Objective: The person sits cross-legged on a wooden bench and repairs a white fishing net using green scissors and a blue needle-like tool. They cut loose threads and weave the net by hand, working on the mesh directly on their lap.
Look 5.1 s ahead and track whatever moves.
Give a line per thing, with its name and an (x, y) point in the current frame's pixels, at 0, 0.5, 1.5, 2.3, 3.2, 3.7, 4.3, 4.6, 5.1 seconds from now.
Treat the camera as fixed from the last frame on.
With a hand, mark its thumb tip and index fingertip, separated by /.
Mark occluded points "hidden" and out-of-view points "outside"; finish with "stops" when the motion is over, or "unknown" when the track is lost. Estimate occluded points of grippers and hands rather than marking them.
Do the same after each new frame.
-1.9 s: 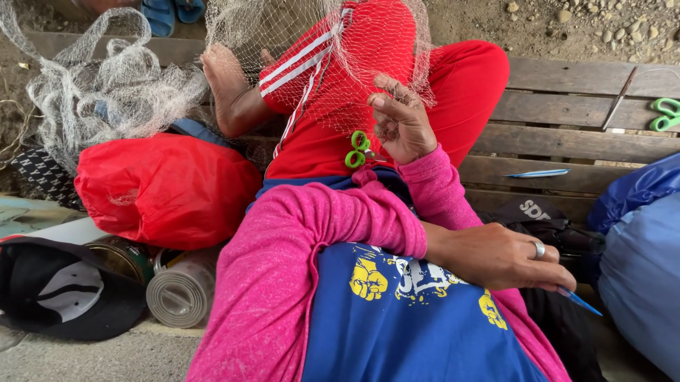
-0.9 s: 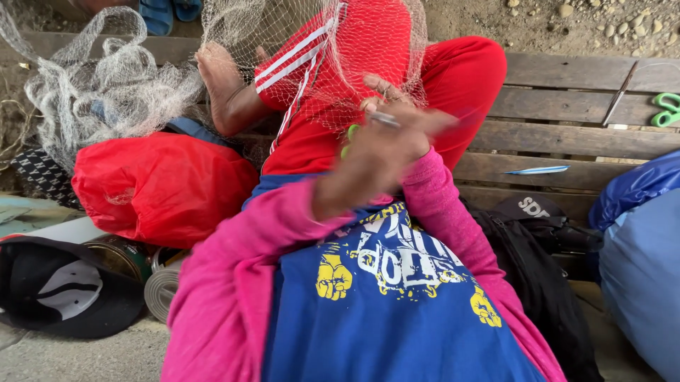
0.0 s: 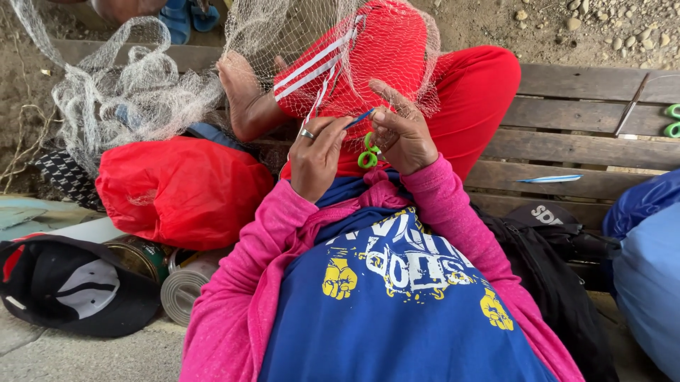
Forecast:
blue netting needle: (358, 120) (375, 106) (357, 81) hidden hidden hidden (441, 205) (447, 203) (353, 128)
white fishing net: (338, 60) (350, 54) (347, 52) (347, 56) (344, 68) (347, 70) stops
left hand: (344, 129)/(353, 117) (366, 112)/(375, 104) (347, 79)/(358, 73) (404, 175)/(413, 168) (396, 227)/(403, 204) (426, 220)/(434, 193) (435, 208)/(440, 185) (440, 206)/(450, 181) (335, 142)/(345, 123)
right hand: (373, 115)/(376, 92) (382, 112)/(408, 64) (389, 105)/(375, 77) (373, 122)/(366, 97) (373, 124)/(370, 86) (379, 126)/(373, 92) (368, 136)/(378, 84) (372, 125)/(378, 84) (374, 133)/(373, 100)

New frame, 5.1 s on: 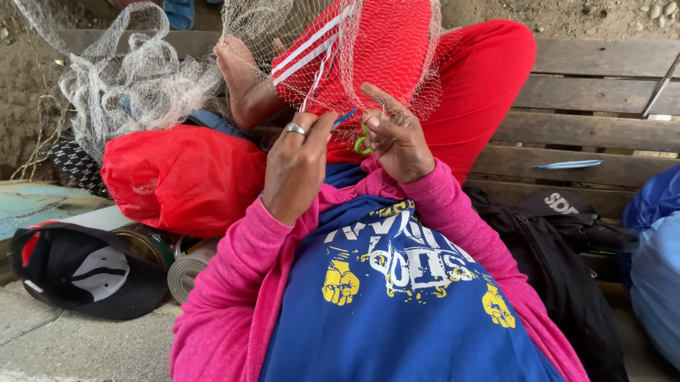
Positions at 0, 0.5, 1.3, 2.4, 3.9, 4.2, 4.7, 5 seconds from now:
blue netting needle: (344, 118) (356, 121) (380, 88) (350, 114) hidden (297, 165) hidden hidden
white fishing net: (338, 58) (336, 56) (338, 43) (336, 45) (335, 58) (337, 53) (333, 56) (333, 57)
left hand: (326, 133)/(335, 113) (337, 134)/(347, 122) (370, 94)/(374, 80) (342, 102)/(351, 104) (415, 232)/(423, 228) (306, 170)/(309, 140) (407, 223)/(417, 227) (409, 223)/(405, 229)
right hand: (368, 123)/(368, 87) (369, 120)/(372, 83) (364, 117)/(397, 62) (359, 125)/(366, 65) (365, 124)/(368, 73) (374, 114)/(377, 66) (374, 117)/(375, 65) (384, 116)/(379, 68)

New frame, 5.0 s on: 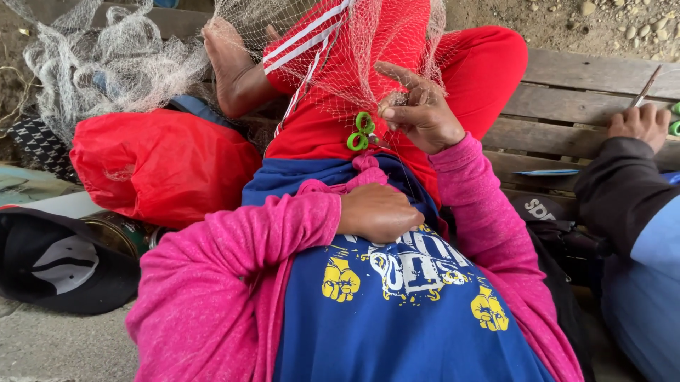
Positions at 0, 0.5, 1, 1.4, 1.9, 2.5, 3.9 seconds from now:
blue netting needle: hidden hidden hidden (352, 70) (298, 117) (331, 97) (358, 97)
white fishing net: (334, 51) (332, 48) (336, 44) (328, 35) (335, 32) (327, 41) (326, 40)
left hand: (401, 224)/(396, 230) (407, 216)/(404, 224) (416, 167)/(395, 163) (366, 78)/(345, 97) (315, 129)/(303, 105) (307, 122)/(324, 88) (345, 105)/(349, 100)
right hand: (382, 115)/(379, 66) (389, 112)/(377, 72) (391, 104)/(404, 57) (366, 100)/(384, 50) (398, 80)/(411, 43) (376, 96)/(393, 54) (365, 103)/(393, 51)

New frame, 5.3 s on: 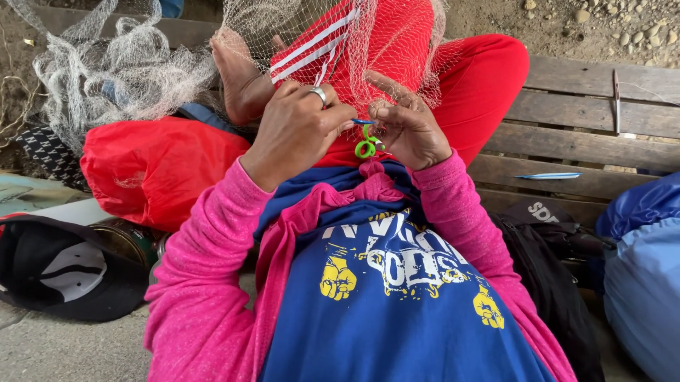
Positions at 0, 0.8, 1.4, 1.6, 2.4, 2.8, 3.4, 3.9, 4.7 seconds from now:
blue netting needle: (359, 122) (357, 123) (299, 140) (272, 147) (476, 266) (488, 254) (482, 250) (477, 248) (491, 219)
white fishing net: (338, 51) (338, 51) (341, 55) (341, 55) (337, 59) (335, 65) (338, 65) (337, 66) (350, 56)
left hand: (349, 120)/(346, 119) (349, 126)/(352, 119) (352, 248)/(368, 248) (285, 186)/(283, 160) (463, 265)/(452, 255) (480, 251)/(468, 251) (463, 250)/(448, 256) (472, 242)/(455, 247) (470, 216)/(471, 218)
right hand: (377, 113)/(368, 73) (374, 117)/(367, 80) (370, 124)/(366, 80) (371, 122)/(370, 76) (377, 121)/(374, 74) (379, 140)/(379, 100) (375, 129)/(374, 95) (383, 129)/(383, 90) (410, 103)/(420, 85)

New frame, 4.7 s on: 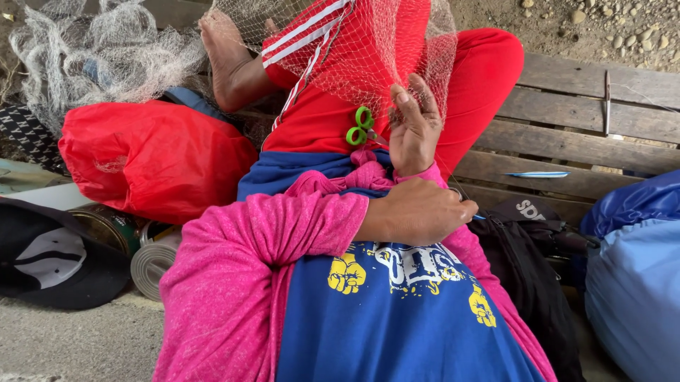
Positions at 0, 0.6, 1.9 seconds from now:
blue netting needle: (477, 216) (478, 218) (495, 224)
left hand: (457, 212)/(458, 215) (452, 213)/(461, 213) (481, 223)/(478, 220)
right hand: (402, 96)/(413, 78) (384, 109)/(359, 107) (393, 116)/(396, 102)

